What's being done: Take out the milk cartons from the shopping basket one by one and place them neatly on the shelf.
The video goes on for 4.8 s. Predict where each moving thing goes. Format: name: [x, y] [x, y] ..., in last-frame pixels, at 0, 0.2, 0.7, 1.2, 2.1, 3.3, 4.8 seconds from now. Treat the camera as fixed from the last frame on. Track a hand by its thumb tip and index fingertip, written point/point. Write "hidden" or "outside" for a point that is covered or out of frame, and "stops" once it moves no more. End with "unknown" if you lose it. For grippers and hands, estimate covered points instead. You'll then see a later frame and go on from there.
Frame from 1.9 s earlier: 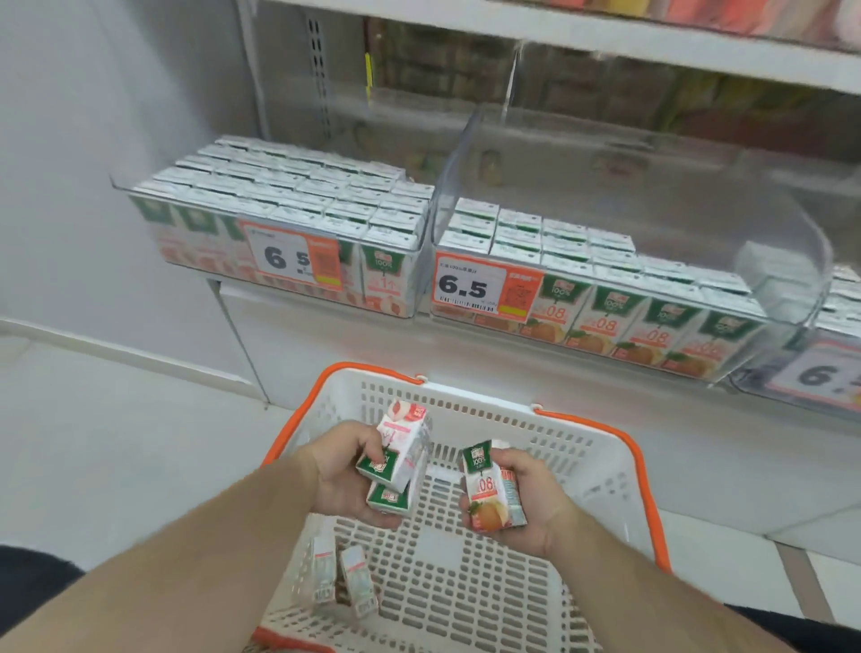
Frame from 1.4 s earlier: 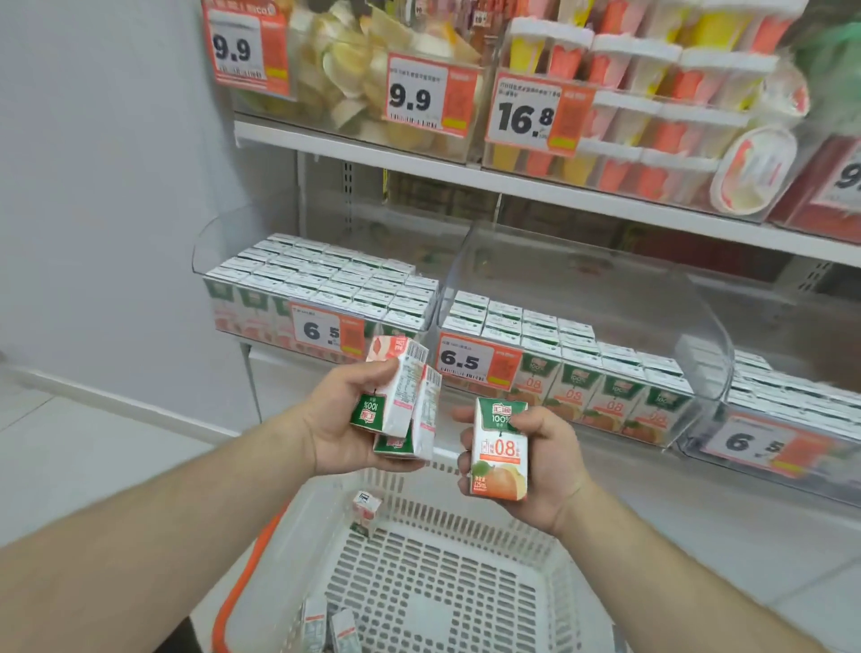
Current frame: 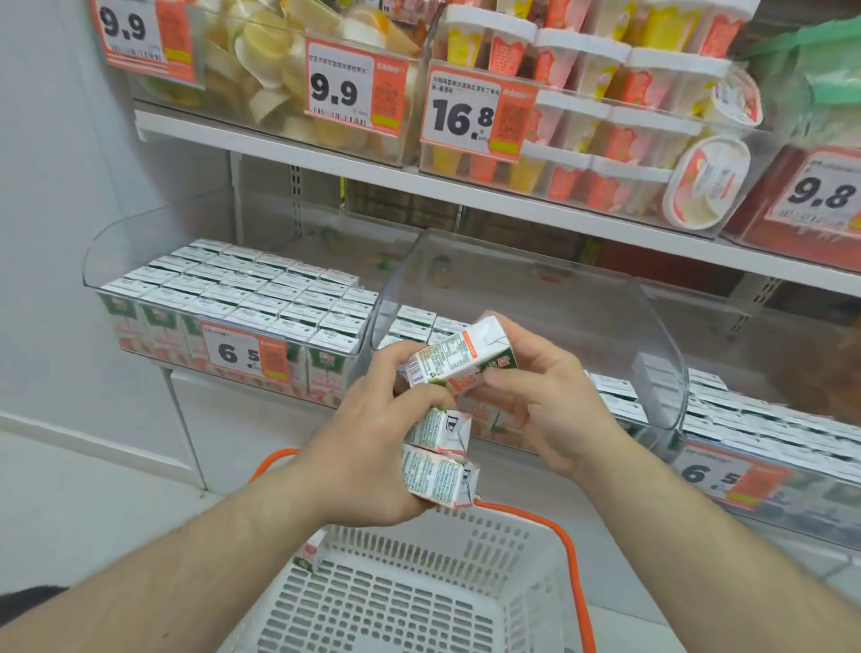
green and white carton with orange fruit print: [460, 357] [472, 357] [584, 318] [570, 340] hidden [562, 358] [562, 358]
green and white carton with pink peach print: [440, 478] [450, 473] [478, 430] [471, 412] [387, 395] [397, 495] [216, 315]
green and white carton with pink peach print: [440, 429] [456, 427] [473, 390] [455, 380] [421, 416] [420, 392] [293, 272]
left hand: [453, 494]/[458, 405] [464, 475]/[470, 401] [488, 473]/[479, 380] [488, 452]/[467, 364] [418, 398]/[414, 367] [408, 520]/[434, 471] [238, 289]/[233, 275]
right hand: [480, 383]/[472, 323] [489, 352]/[483, 325] [607, 285]/[591, 307] [551, 332]/[575, 327] [562, 322]/[570, 314] [407, 389]/[454, 332] [374, 274]/[354, 263]

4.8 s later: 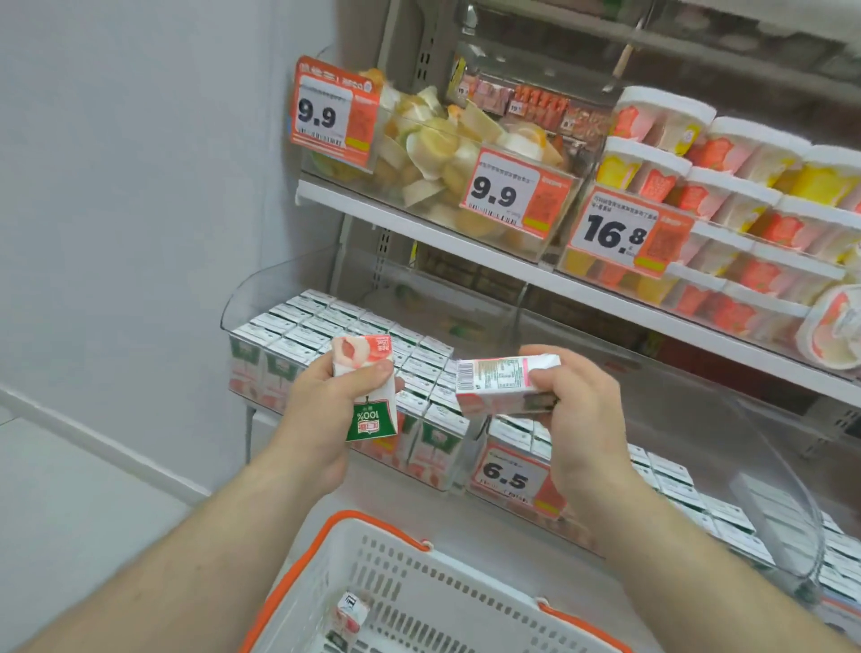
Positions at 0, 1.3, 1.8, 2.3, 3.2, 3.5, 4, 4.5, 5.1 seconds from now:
green and white carton with pink peach print: [366, 388] [381, 377] [378, 380] [379, 382] [365, 352] [377, 352] [407, 369] [397, 352] [397, 298]
green and white carton with pink peach print: [507, 384] hidden [468, 360] stops
left hand: [391, 365]/[386, 351] [406, 354]/[398, 347] [399, 356]/[397, 350] [401, 358]/[394, 348] [365, 339]/[391, 330] [383, 339]/[412, 337] [437, 393]/[414, 340] [393, 378]/[371, 304] [321, 338]/[271, 301]

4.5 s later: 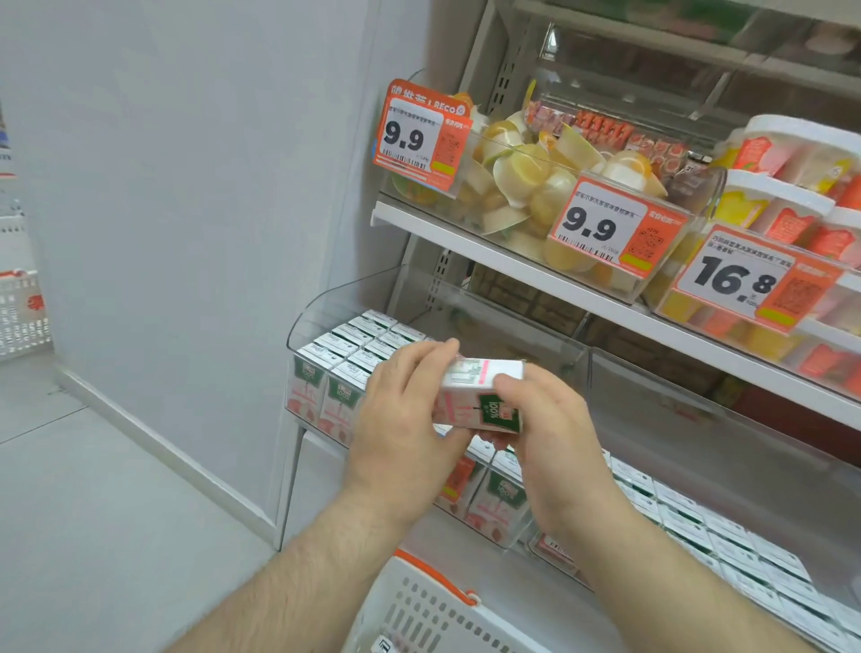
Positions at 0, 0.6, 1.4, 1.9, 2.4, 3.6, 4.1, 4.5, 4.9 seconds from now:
green and white carton with pink peach print: [478, 394] [467, 328] [393, 313] stops
left hand: [467, 420]/[451, 339] [388, 367]/[340, 324] [389, 380]/[350, 339] [393, 383]/[356, 339] [421, 461]/[420, 452] outside outside [464, 621]/[490, 645] [580, 633]/[596, 601]
right hand: [489, 379]/[467, 385] [490, 294]/[484, 320] [389, 293]/[391, 317] [388, 291]/[392, 320] [436, 373]/[443, 389] outside outside outside outside/[646, 650]

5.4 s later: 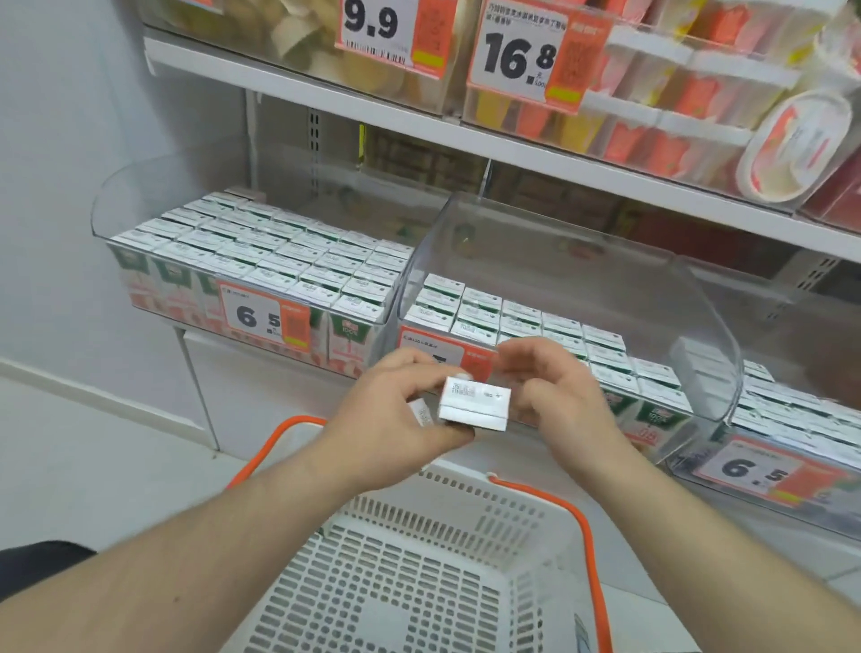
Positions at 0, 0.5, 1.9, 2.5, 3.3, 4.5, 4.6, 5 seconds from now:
green and white carton with orange fruit print: [475, 404] [512, 379] [642, 352] [651, 350] [651, 350] hidden hidden hidden
green and white carton with orange fruit print: [421, 411] [451, 398] [462, 392] [446, 413] [490, 363] [482, 239] [472, 260] [454, 278]
left hand: [481, 428]/[485, 384] [484, 389]/[492, 345] [484, 385]/[493, 325] [416, 313]/[446, 323] [473, 407]/[468, 354] [400, 295]/[405, 268] [397, 296]/[410, 275] [399, 299]/[412, 279]
right hand: [520, 404]/[491, 358] [482, 398]/[530, 330] [637, 338]/[630, 345] [446, 404]/[464, 355] [472, 402]/[473, 352] [476, 215]/[492, 223] [462, 246]/[477, 245] [449, 274]/[449, 292]

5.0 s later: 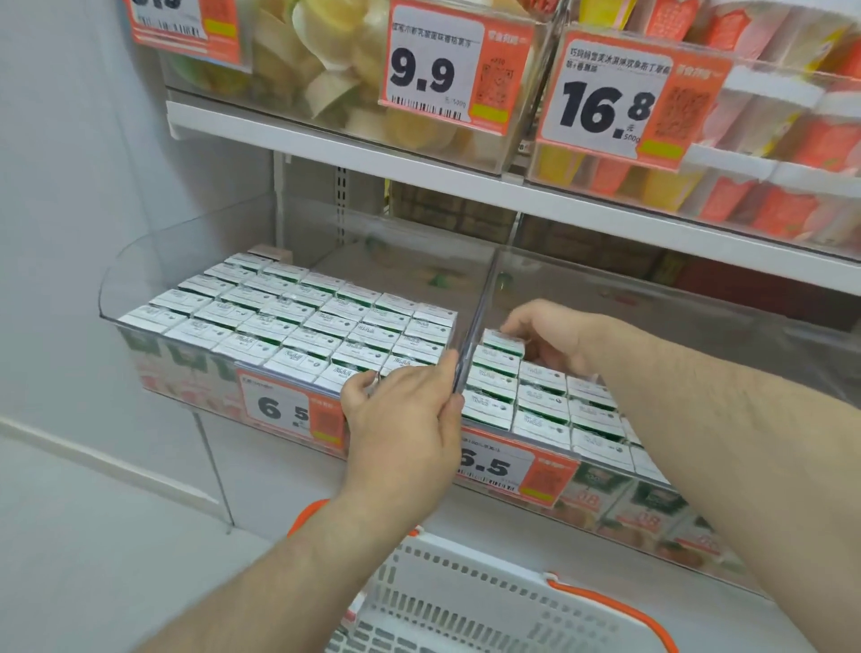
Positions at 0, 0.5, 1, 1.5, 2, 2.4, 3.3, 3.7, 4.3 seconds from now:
green and white carton with pink peach print: [355, 605] [355, 605] [355, 605] [355, 605] [358, 619] [361, 632] [362, 536] [284, 525] [287, 413]
left hand: [453, 391]/[464, 359] [452, 382]/[458, 345] [407, 420]/[433, 386] [306, 564]/[333, 547] [326, 571]/[345, 556] [325, 609]/[338, 564] [373, 613]/[377, 509] [292, 487]/[324, 482] [220, 402]/[247, 378]
right hand: [499, 342]/[498, 360] [492, 340]/[498, 365] [524, 315]/[528, 329] [366, 567]/[368, 572] [321, 647]/[338, 607] [382, 647]/[360, 609] [430, 475]/[373, 518] [357, 493]/[342, 437] [300, 427]/[316, 396]

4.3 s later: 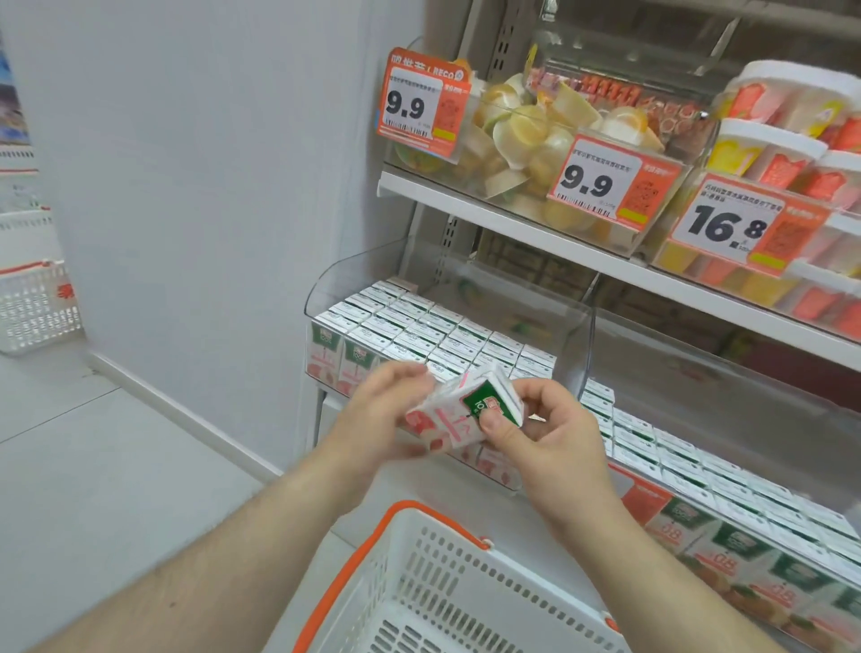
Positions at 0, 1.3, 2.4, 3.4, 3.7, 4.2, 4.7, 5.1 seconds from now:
green and white carton with pink peach print: [464, 408] [428, 297] stops
left hand: [449, 388]/[444, 377] [399, 331]/[389, 304] [372, 323]/[334, 281] [370, 329]/[299, 297] [369, 329]/[299, 296] [410, 334]/[329, 323] [425, 363]/[338, 361] [435, 369]/[341, 382]
right hand: [477, 419]/[492, 398] [438, 304]/[434, 302] [428, 283]/[454, 294] [419, 266]/[419, 284] [419, 259]/[422, 296] [430, 278]/[453, 305] [464, 284]/[487, 318] [458, 296]/[482, 342]

